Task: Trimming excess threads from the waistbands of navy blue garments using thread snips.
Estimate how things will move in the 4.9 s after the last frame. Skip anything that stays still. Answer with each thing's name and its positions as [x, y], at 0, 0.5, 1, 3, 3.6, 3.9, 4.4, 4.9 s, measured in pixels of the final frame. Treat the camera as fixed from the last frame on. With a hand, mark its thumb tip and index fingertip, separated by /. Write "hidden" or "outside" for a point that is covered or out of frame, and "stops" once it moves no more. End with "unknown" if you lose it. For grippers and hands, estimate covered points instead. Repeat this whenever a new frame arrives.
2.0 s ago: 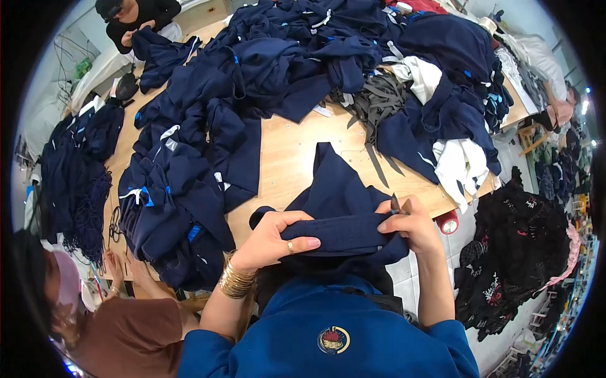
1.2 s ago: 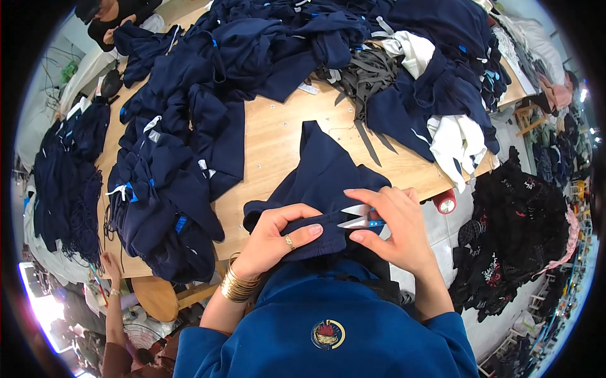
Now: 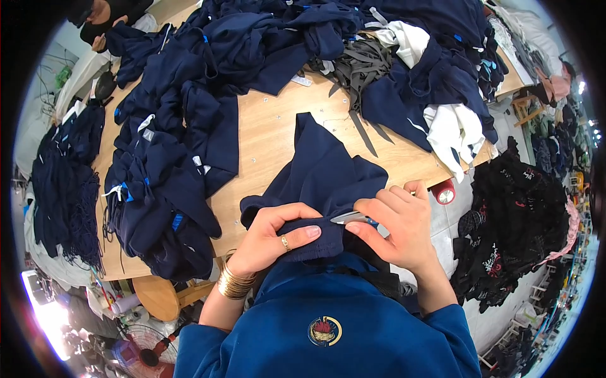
blue-handled thread snips: [355, 218] [350, 222] [356, 229] [344, 239] [355, 227] [361, 232] [350, 237] [347, 237]
left hand: [318, 231]/[322, 223] [318, 234]/[322, 224] [311, 221]/[314, 220] [316, 227]/[320, 215] [314, 224]/[318, 215] [313, 236]/[313, 216] [310, 239]/[311, 219] [309, 238]/[312, 217]
right hand: [350, 227]/[363, 212] [347, 228]/[359, 214] [350, 235]/[362, 221] [343, 246]/[355, 230] [348, 234]/[361, 225] [354, 237]/[366, 224] [343, 245]/[354, 230] [344, 244]/[355, 231]

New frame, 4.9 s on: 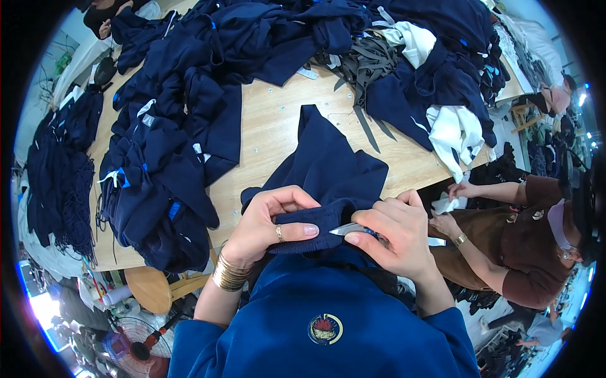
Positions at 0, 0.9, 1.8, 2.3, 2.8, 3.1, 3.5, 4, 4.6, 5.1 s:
navy blue shorts: [318, 178] [317, 177] [349, 184] [333, 183] [322, 209] [322, 208] [351, 224] [343, 216] [360, 168] [331, 175]
blue-handled thread snips: [353, 230] [352, 232] [383, 201] [401, 199] [341, 200] [389, 171] [337, 178] [356, 162] [461, 192] [449, 209]
left hand: [316, 229]/[318, 208] [316, 222]/[316, 205] [304, 203]/[303, 194] [318, 208]/[326, 203] [294, 207]/[299, 198] [289, 205]/[292, 192] [298, 196]/[299, 179] [259, 185]/[269, 156] [195, 173]/[200, 127] [197, 179]/[197, 143]
right hand: [351, 236]/[362, 224] [349, 241]/[364, 223] [360, 214]/[356, 206] [379, 203]/[374, 207] [332, 211]/[336, 198] [391, 176]/[402, 168] [331, 198]/[331, 156] [371, 157]/[387, 149] [454, 181]/[463, 165] [438, 193]/[442, 186]

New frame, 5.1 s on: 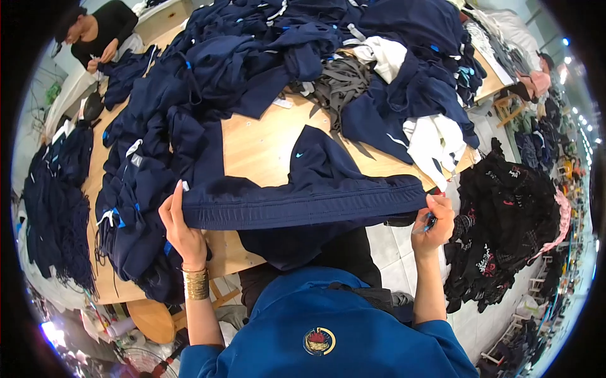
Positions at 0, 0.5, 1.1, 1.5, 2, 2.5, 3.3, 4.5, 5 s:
navy blue shorts: [308, 203] [291, 208] [279, 204] [273, 205] [277, 200] [280, 198] [278, 198] [277, 206] [277, 208]
blue-handled thread snips: [431, 220] [361, 239] [341, 210] [343, 242] [330, 265] [332, 227] [333, 223] [327, 244] [312, 238]
left hand: [186, 215]/[182, 183] [256, 246]/[258, 232] [273, 218]/[280, 219] [274, 224]/[287, 225] [280, 230]/[287, 234] [296, 228]/[298, 224] [301, 230]/[300, 220] [265, 234]/[251, 203] [276, 244]/[266, 209]
right hand: [419, 206]/[421, 200] [348, 235]/[345, 226] [314, 218]/[318, 215] [320, 224]/[311, 215] [312, 277]/[306, 251] [324, 236]/[337, 217] [326, 232]/[337, 212] [312, 259]/[320, 242] [310, 247]/[320, 226]

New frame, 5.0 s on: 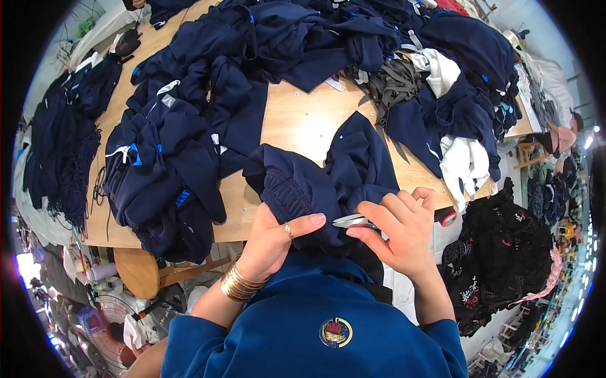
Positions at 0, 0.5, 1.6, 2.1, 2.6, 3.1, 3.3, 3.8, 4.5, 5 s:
navy blue shorts: [327, 184] [327, 184] [331, 185] [342, 175] [327, 162] [336, 168] stops
blue-handled thread snips: [355, 222] [351, 225] [415, 214] [432, 209] [401, 213] [421, 228] [404, 226] [407, 213] [375, 252] [378, 215]
left hand: [319, 221]/[312, 183] [321, 217]/[320, 185] [246, 165]/[284, 152] [270, 149]/[302, 135] [326, 175]/[350, 172] [344, 194]/[350, 192] [349, 206]/[353, 194] [357, 208]/[355, 197] [357, 221]/[358, 211] [348, 220]/[347, 210]
right hand: [350, 231]/[366, 212] [347, 234]/[362, 215] [382, 217]/[390, 214] [398, 208]/[409, 213] [379, 210]/[389, 211] [389, 215]/[398, 203] [376, 209]/[383, 196] [384, 209]/[387, 207] [373, 235]/[376, 222] [374, 224]/[391, 210]

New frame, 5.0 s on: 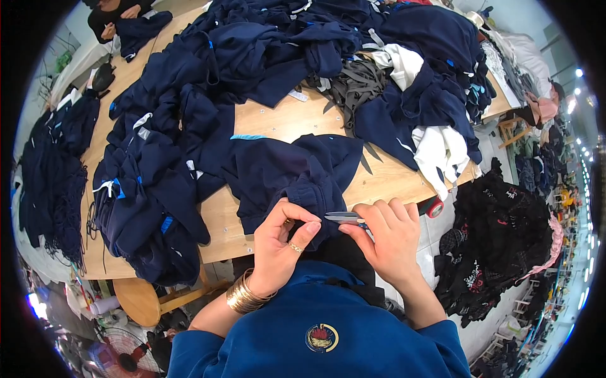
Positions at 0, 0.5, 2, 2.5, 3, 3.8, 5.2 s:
navy blue shorts: [294, 180] [298, 179] [294, 189] [274, 195] [248, 168] [293, 184] [279, 179]
blue-handled thread snips: [347, 218] [367, 212] [416, 203] [374, 181] [368, 92] [386, 202] [391, 151]
left hand: [316, 227]/[314, 218] [336, 251]/[334, 245] [229, 208]/[256, 182] [237, 223]/[223, 197] [178, 200]/[168, 176] [213, 214]/[209, 202] [214, 199]/[220, 169]
right hand: [344, 228]/[359, 211] [351, 211]/[361, 210] [385, 207]/[394, 200] [354, 178]/[353, 172] [345, 91]/[352, 93] [383, 205]/[387, 203] [365, 158]/[369, 155]

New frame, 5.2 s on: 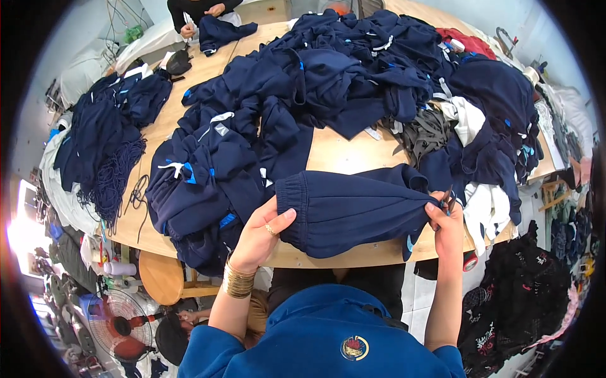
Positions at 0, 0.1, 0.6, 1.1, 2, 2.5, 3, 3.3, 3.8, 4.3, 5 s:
navy blue shorts: [352, 208] [351, 209] [350, 210] [356, 209] [375, 217] [388, 208] [408, 225] [404, 224] [388, 208] [380, 206] [387, 217]
blue-handled thread snips: [447, 202] [447, 203] [416, 221] [402, 230] [432, 201] [482, 195] [440, 188] [461, 167] [460, 171] [500, 189] [424, 180]
left hand: [293, 211]/[301, 187] [293, 213]/[304, 190] [305, 206]/[316, 188] [320, 212]/[325, 188] [364, 199]/[363, 199] [317, 154]/[331, 163] [364, 214]/[368, 173] [367, 150]/[373, 158] [352, 166]/[352, 170] [272, 157]/[286, 163] [375, 214]/[377, 166]
right hand: [425, 204]/[428, 202] [426, 206]/[428, 204] [401, 216]/[401, 201] [383, 221]/[383, 219] [424, 206]/[430, 192] [472, 208]/[465, 201] [449, 199]/[443, 183] [461, 179]/[455, 164] [465, 180]/[462, 170] [488, 207]/[486, 202] [430, 194]/[422, 183]

